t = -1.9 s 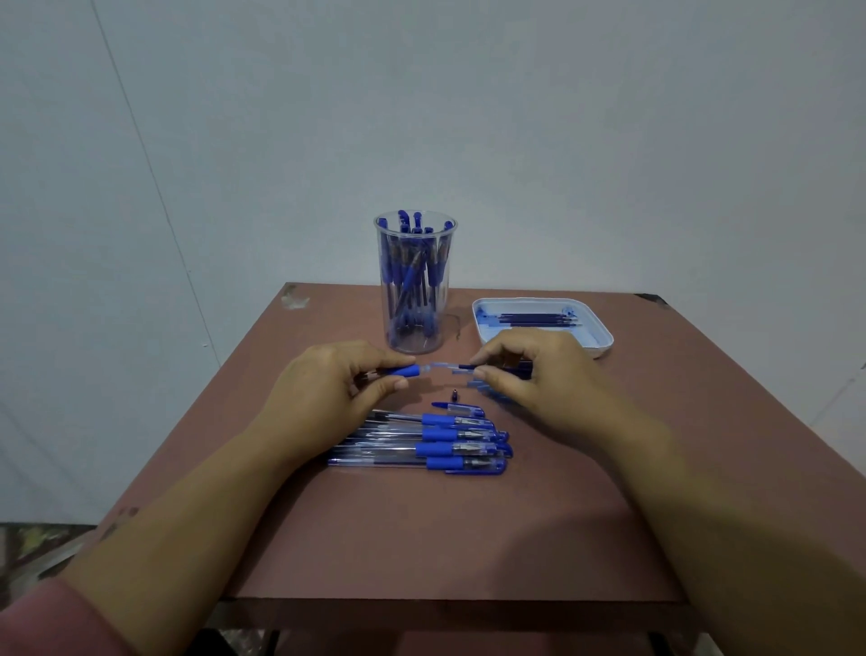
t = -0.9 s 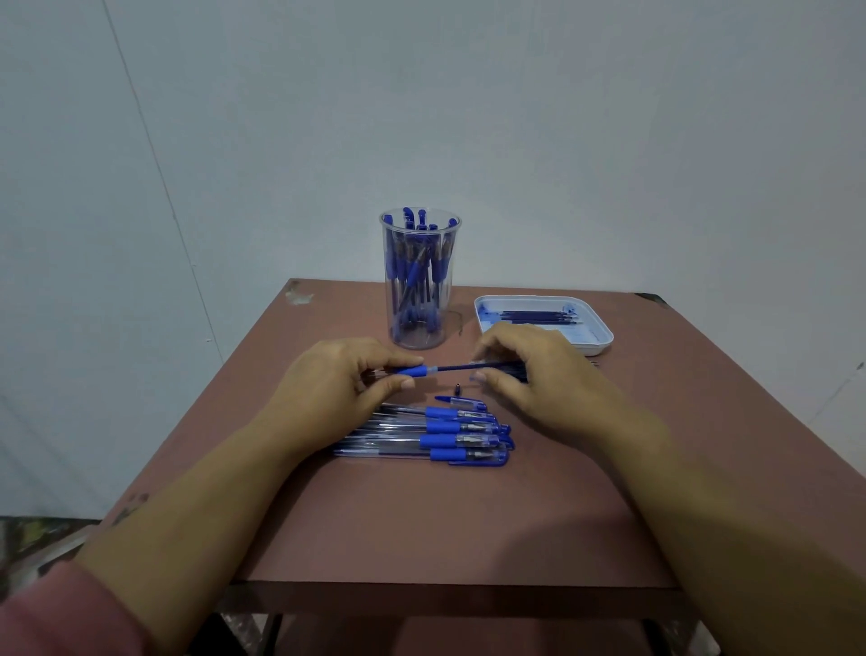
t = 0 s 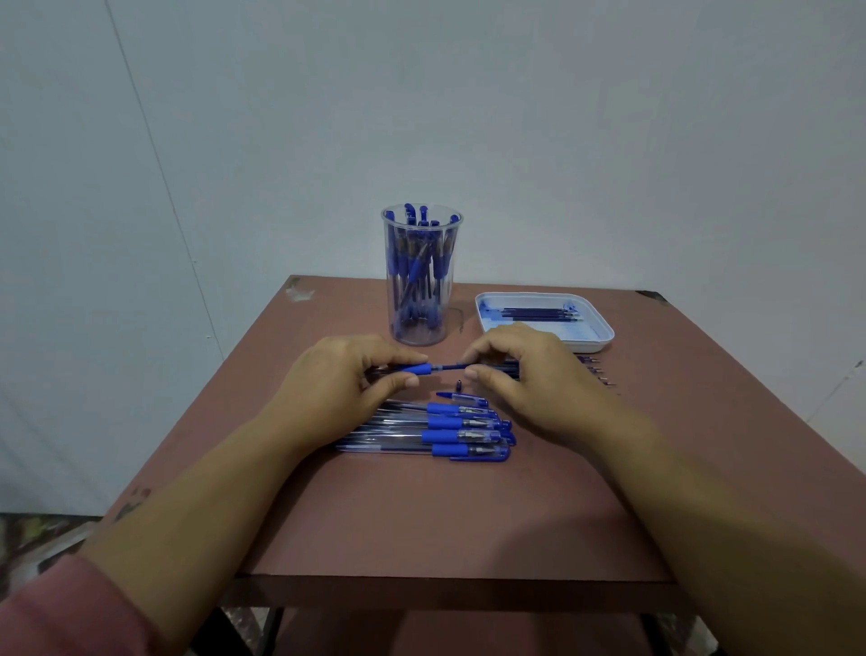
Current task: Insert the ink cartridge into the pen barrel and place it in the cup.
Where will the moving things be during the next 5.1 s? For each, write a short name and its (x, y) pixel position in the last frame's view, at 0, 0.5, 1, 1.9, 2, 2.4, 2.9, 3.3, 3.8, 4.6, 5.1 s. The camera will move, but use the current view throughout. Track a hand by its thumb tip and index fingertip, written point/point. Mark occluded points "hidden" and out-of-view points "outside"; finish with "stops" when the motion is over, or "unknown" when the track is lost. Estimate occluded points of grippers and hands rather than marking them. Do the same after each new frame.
clear pen with blue grip: (413, 369) (409, 365) (408, 365) (416, 370) (417, 371) (419, 370) (418, 369) (419, 367) (408, 364) (423, 373) (459, 330)
small metal pen tip: (459, 387) (459, 385) (470, 358) (445, 369) (450, 368) (449, 368) (450, 366) (450, 363) (439, 361) hidden hidden
clear pen cap with blue clip: (463, 398) (463, 398) (463, 398) (463, 398) (463, 398) (463, 398) (463, 398) (463, 398) (457, 398) (451, 372) (491, 320)
left hand: (417, 377)/(427, 354) (414, 373)/(421, 349) (413, 374)/(421, 350) (424, 376)/(433, 355) (426, 377)/(435, 355) (425, 377)/(434, 353) (425, 376)/(436, 352) (426, 374)/(433, 351) (411, 374)/(422, 349) (418, 383)/(432, 359) (440, 399)/(417, 319)
right hand: (467, 368)/(458, 364) (455, 383)/(437, 372) (477, 358)/(469, 353) (446, 372)/(438, 357) (446, 381)/(440, 349) (448, 375)/(441, 360) (445, 371)/(437, 353) (443, 371)/(441, 357) (455, 388)/(445, 362) (445, 370)/(436, 361) (484, 322)/(474, 313)

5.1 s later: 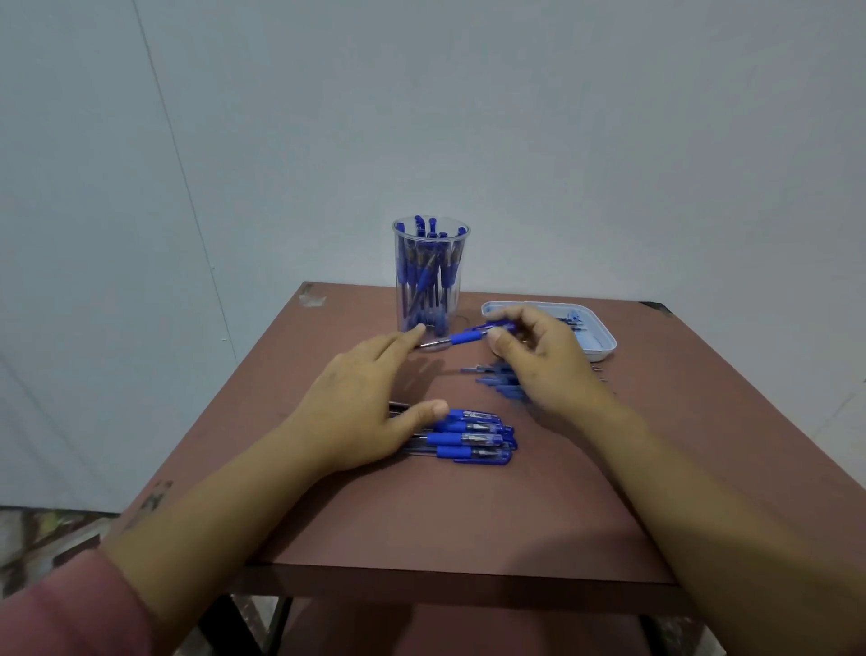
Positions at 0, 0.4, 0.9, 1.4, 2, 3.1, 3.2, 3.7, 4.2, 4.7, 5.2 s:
clear pen with blue grip: (464, 337) (487, 277) (469, 186) (430, 265) hidden hidden hidden hidden hidden hidden hidden
clear pen cap with blue clip: (495, 327) (536, 248) (496, 152) hidden hidden hidden hidden hidden hidden hidden hidden
clear pen with blue grip: (452, 414) (452, 414) (452, 414) (452, 414) (442, 414) (436, 364) (437, 364) (444, 373) (433, 378) (425, 377) (424, 376)
clear pen cap with blue clip: hidden hidden hidden hidden (483, 416) (471, 357) (472, 357) (478, 364) (470, 368) (469, 380) (464, 404)
left hand: (445, 402)/(424, 325) (439, 461)/(421, 382) (440, 460)/(423, 382) (438, 457)/(421, 381) (439, 458)/(422, 383) (426, 372)/(456, 351) (428, 371)/(458, 350) (437, 374)/(474, 357) (436, 380)/(459, 359) (428, 384)/(444, 359) (428, 383)/(441, 359)
right hand: (489, 330)/(479, 321) (530, 251)/(545, 229) (495, 158)/(503, 141) (431, 232)/(431, 227) (468, 406)/(461, 398) (469, 355)/(455, 352) (471, 355)/(456, 352) (479, 358)/(465, 359) (461, 368)/(452, 368) (465, 383)/(459, 377) (466, 362)/(454, 374)

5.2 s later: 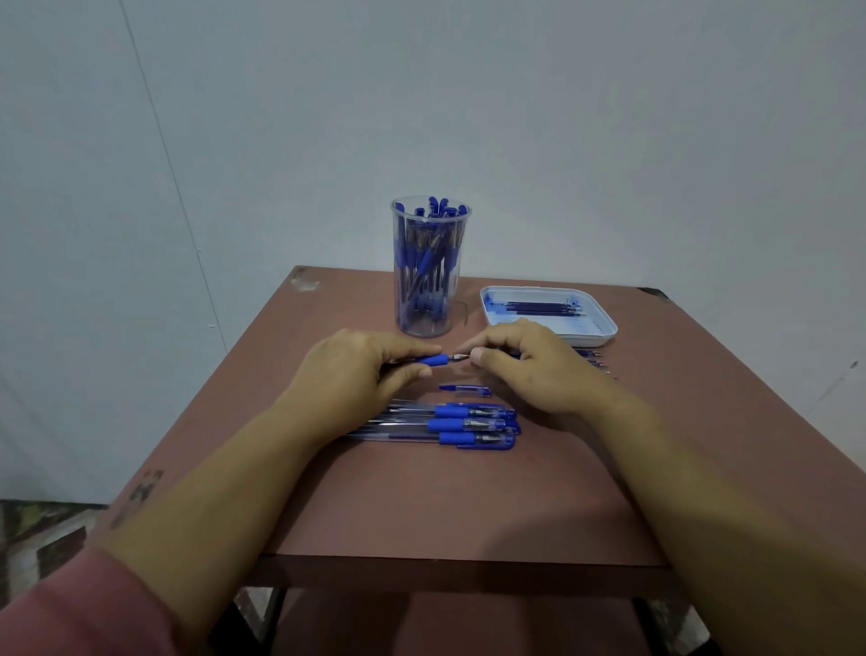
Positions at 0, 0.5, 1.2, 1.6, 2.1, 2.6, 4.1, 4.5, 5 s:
small metal pen tip: (460, 357) (458, 354) (459, 356) (459, 358) (475, 367) (468, 377) stops
blue ink cartridge: hidden hidden hidden hidden (451, 348) (452, 351) (473, 355) (529, 348) (536, 348)
right hand: (468, 347)/(455, 359) (458, 346)/(453, 352) (458, 345)/(461, 367) (458, 347)/(453, 363) (476, 360)/(464, 360) (483, 345)/(465, 342) (476, 357)/(465, 342) (529, 347)/(517, 340) (530, 328)/(519, 322)

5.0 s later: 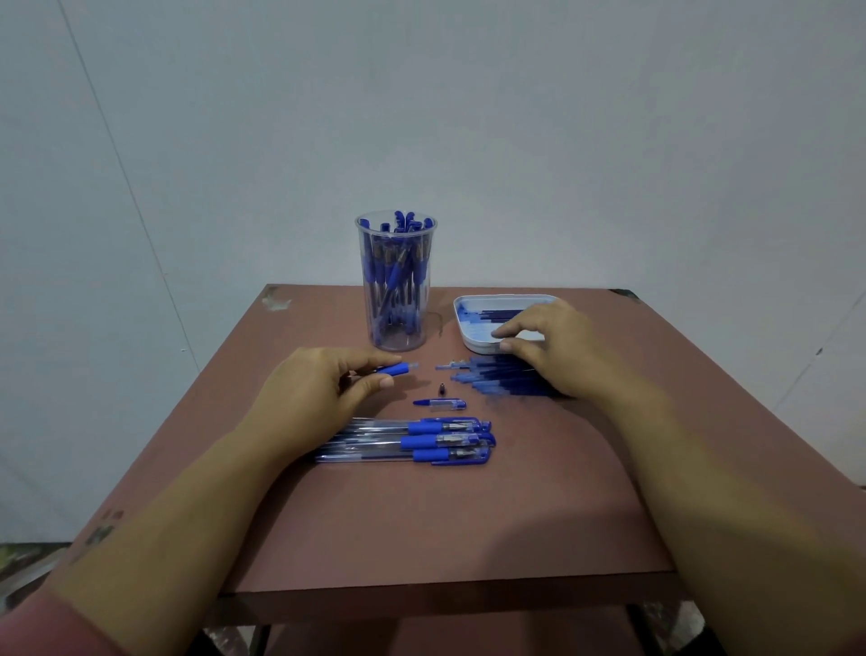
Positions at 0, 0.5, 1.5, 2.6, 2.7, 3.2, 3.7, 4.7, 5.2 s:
small metal pen tip: (441, 390) (441, 390) (441, 390) (441, 390) (441, 390) (441, 390) (441, 390) (430, 369) (430, 371)
blue ink cartridge: hidden (502, 316) (460, 352) (452, 364) (456, 362) (447, 365) (429, 370) hidden hidden
right hand: (502, 337)/(492, 332) (508, 317)/(500, 312) (466, 361)/(463, 353) (445, 373)/(426, 351) (453, 370)/(442, 343) (454, 370)/(447, 364) (441, 369)/(425, 364) (431, 375)/(426, 366) (428, 376)/(427, 367)

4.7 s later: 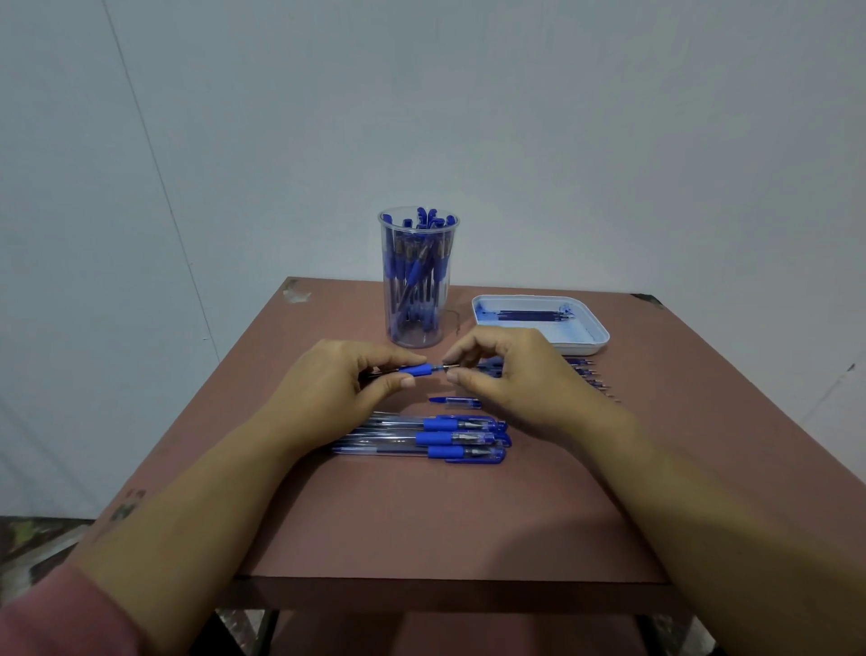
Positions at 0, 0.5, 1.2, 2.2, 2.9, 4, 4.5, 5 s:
clear pen with blue grip: (413, 371) (417, 372) (417, 373) (412, 369) (420, 371) (464, 279) (457, 183) (421, 265)
clear pen cap with blue clip: (456, 400) (456, 400) (456, 400) (455, 381) (451, 367) (514, 251) (486, 149) (418, 215)
left hand: (412, 379)/(425, 357) (416, 381)/(431, 358) (419, 382)/(433, 359) (412, 376)/(425, 354) (418, 381)/(431, 358) (439, 463)/(412, 370) stops
right hand: (448, 372)/(443, 363) (445, 373)/(444, 364) (443, 370)/(443, 368) (458, 386)/(459, 381) (452, 370)/(446, 364) (514, 254)/(507, 232) (488, 158)/(495, 137) (418, 221)/(415, 196)

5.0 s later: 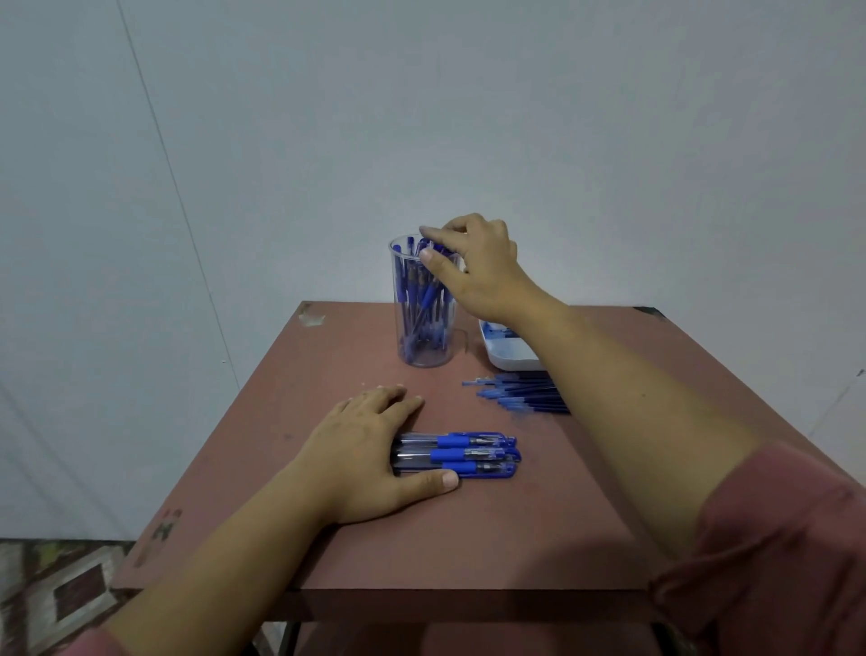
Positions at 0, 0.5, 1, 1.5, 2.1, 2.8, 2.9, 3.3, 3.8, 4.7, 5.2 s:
clear pen with blue grip: (444, 441) (444, 441) (448, 414) (460, 392) (477, 383) (426, 391) (429, 393) (431, 397) stops
clear pen cap with blue clip: hidden (489, 441) (480, 407) (491, 386) (487, 382) (476, 394) (470, 398) (465, 415) stops
left hand: (452, 476)/(425, 389) (451, 475)/(425, 390) (454, 454)/(425, 391) (463, 442)/(439, 373) (420, 400)/(468, 375) (424, 399)/(444, 373) (421, 401)/(441, 377) (421, 404)/(435, 380) (425, 404)/(437, 385) stops
right hand: (427, 249)/(423, 226) (481, 428)/(473, 414) (479, 407)/(477, 406) (492, 384)/(487, 384) (484, 378)/(475, 381) (484, 392)/(480, 390) (474, 393)/(471, 390) (479, 371)/(466, 386) (463, 394)/(459, 389) (459, 395)/(454, 395) (460, 390)/(451, 388)

